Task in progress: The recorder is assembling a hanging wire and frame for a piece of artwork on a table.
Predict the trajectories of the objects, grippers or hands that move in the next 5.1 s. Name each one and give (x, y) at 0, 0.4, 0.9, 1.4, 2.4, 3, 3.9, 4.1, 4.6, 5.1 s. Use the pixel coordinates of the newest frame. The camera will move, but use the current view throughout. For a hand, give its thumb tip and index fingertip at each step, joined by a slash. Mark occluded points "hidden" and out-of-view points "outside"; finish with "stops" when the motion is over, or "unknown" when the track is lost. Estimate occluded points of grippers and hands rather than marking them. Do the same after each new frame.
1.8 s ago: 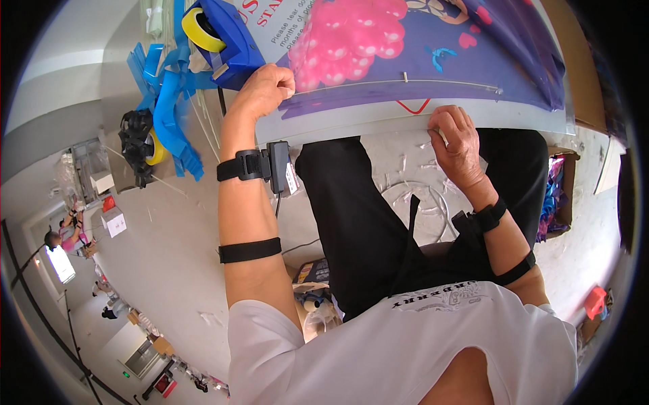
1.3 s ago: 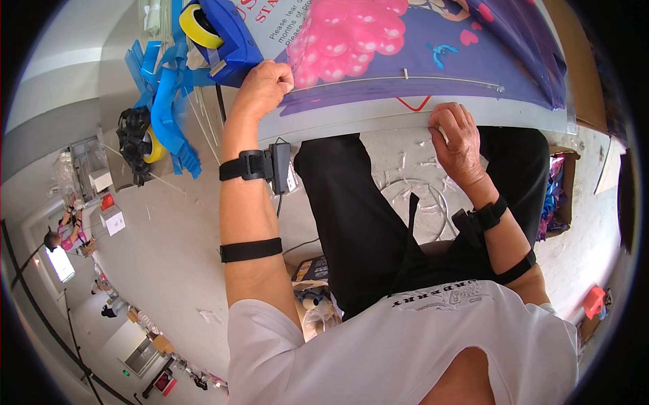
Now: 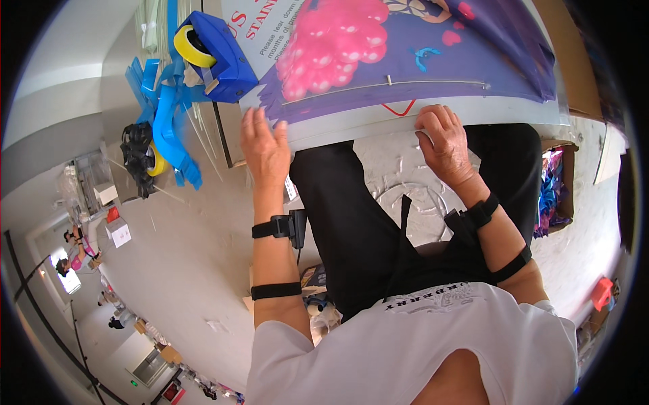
left hand: (285, 123)/(266, 104) (277, 109)/(269, 105) (280, 111)/(273, 106) (279, 115)/(269, 109) (286, 107)/(277, 107) (277, 107)/(274, 107) (284, 104)/(278, 104) (282, 106)/(277, 107) (283, 106)/(278, 107) (264, 104)/(258, 103)
right hand: (425, 134)/(426, 126) (408, 128)/(413, 123) (339, 125)/(342, 119) (338, 116)/(339, 112) (337, 116)/(337, 112) (336, 117)/(338, 112) (287, 86)/(284, 86) (285, 93)/(280, 94) (287, 94)/(281, 94) (286, 90)/(282, 85)

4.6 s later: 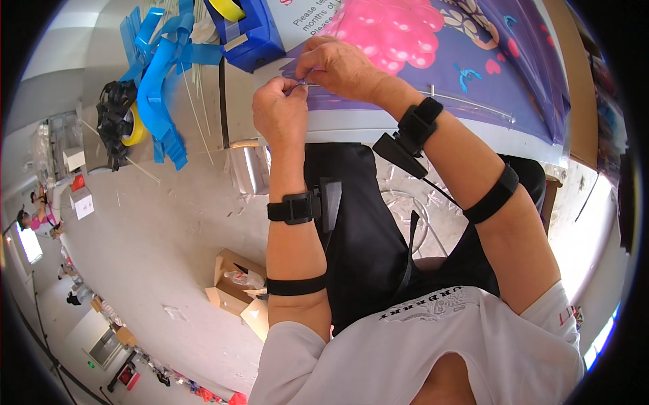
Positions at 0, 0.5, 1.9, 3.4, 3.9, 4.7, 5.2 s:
piece of clear tape: hidden hidden hidden (201, 69) (364, 79) (443, 92) (446, 99)
left hand: (301, 89)/(294, 88) (282, 81)/(274, 79) (239, 60)/(241, 64) (231, 62)/(213, 66) (343, 81)/(324, 72) (420, 87)/(412, 77) (423, 81)/(417, 80)
right hand: (311, 77)/(304, 74) (317, 71)/(314, 64) (431, 156)/(431, 151) (431, 156)/(430, 151) (427, 162)/(431, 161) (464, 143)/(471, 145) (447, 97)/(455, 100)

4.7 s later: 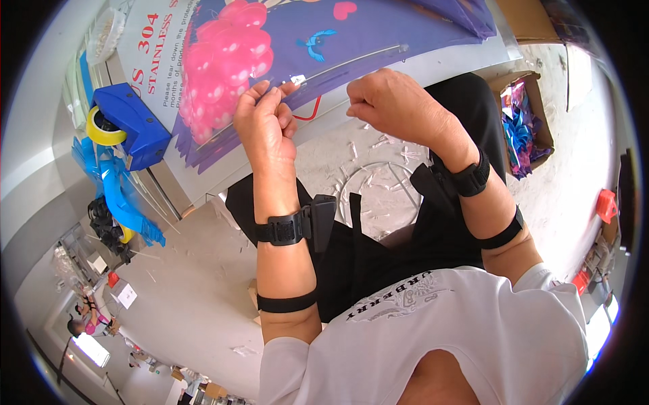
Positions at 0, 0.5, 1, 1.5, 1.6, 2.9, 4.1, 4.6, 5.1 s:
thin white rod with connector: (302, 80) (302, 80) (302, 80) (302, 80) (302, 80) (302, 80) (293, 84) (289, 84) (285, 79)
piece of clear tape: (296, 80) (301, 84) (284, 87) (284, 87) (284, 87) hidden hidden hidden hidden
left hand: (276, 89)/(268, 84) (275, 82)/(273, 83) (261, 88)/(253, 84) (267, 99)/(273, 96) (267, 99)/(274, 96) (269, 111)/(255, 90) (205, 137)/(200, 136) (192, 140)/(188, 147) (166, 137)/(169, 144)
right hand: (355, 109)/(367, 105) (313, 75)/(327, 71) (304, 77)/(317, 64) (292, 69)/(314, 61) (293, 69)/(315, 61) (306, 97)/(315, 85) (342, 96)/(335, 50) (344, 94)/(331, 51) (351, 69)/(352, 54)

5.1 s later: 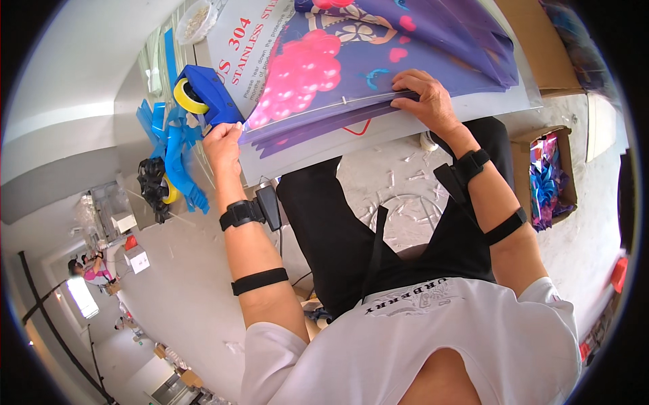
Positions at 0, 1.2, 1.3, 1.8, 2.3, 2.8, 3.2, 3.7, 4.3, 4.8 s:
purple printed plastic sheet: (347, 77) (349, 29) (360, 5) outside outside outside outside hidden hidden hidden
thin white rod with connector: hidden hidden hidden hidden hidden hidden hidden (353, 86) (360, 99) (365, 99)
left hand: (239, 123)/(240, 129) (339, 142)/(329, 114) (339, 142)/(329, 114) (337, 144)/(329, 115) (337, 144)/(329, 113) (338, 146)/(328, 115) (338, 143)/(327, 113) (321, 119)/(316, 103) (317, 113)/(318, 112) (328, 113)/(328, 110)
right hand: (396, 102)/(399, 90) (407, 45)/(410, 43) (414, 19)/(419, 19) outside (477, 3)/(477, 2) outside/(477, 1) outside (405, 79)/(407, 77) (410, 87)/(410, 85) (414, 85)/(414, 84)

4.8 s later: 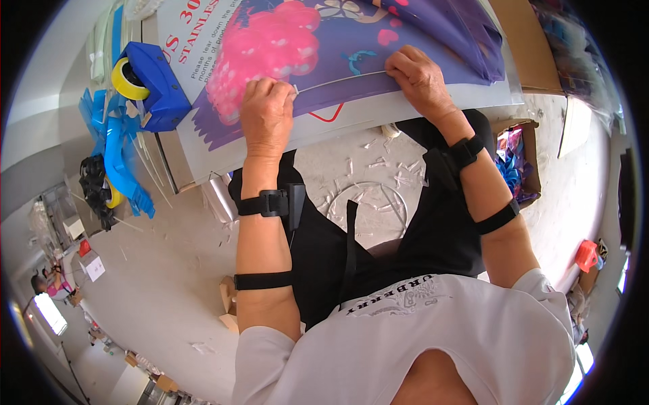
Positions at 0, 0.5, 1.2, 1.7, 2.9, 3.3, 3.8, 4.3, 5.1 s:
thin white rod with connector: (337, 81) (327, 90) (325, 90) stops
left hand: (291, 95)/(292, 92) (311, 93)/(312, 91) (315, 92)/(314, 89) (315, 91)/(315, 89) (310, 93)/(311, 91) (306, 95)/(305, 92) (306, 97)/(305, 94) (308, 96)/(308, 94) (258, 96)/(253, 91)
right hand: (394, 69)/(395, 68) (388, 76)/(387, 75) (383, 79)/(385, 77) (386, 77)/(385, 75) (382, 77)/(380, 75) (368, 94)/(363, 82) (367, 91)/(362, 79) (370, 87)/(363, 78) (373, 86)/(369, 80)

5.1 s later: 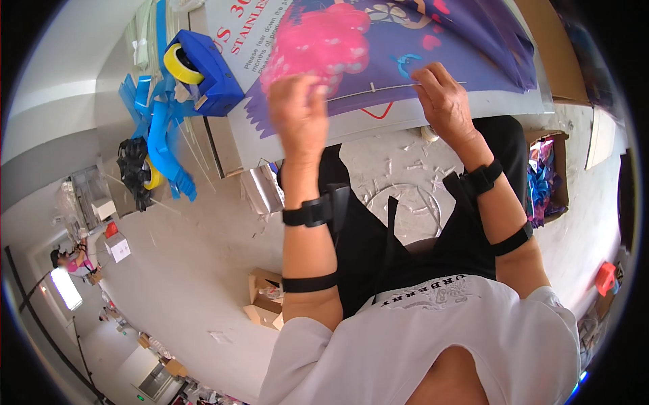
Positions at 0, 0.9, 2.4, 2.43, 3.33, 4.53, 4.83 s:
left hand: (314, 89)/(310, 83) (199, 90)/(199, 94) (308, 279)/(308, 283) (306, 280)/(306, 284) (320, 290)/(317, 290) (316, 285)/(316, 286) (317, 286)/(317, 286)
right hand: (421, 87)/(417, 82) (322, 184)/(324, 186) (345, 127)/(338, 125) (347, 123)/(339, 121) (216, 100)/(226, 101) (215, 97)/(219, 97) (215, 98)/(220, 98)

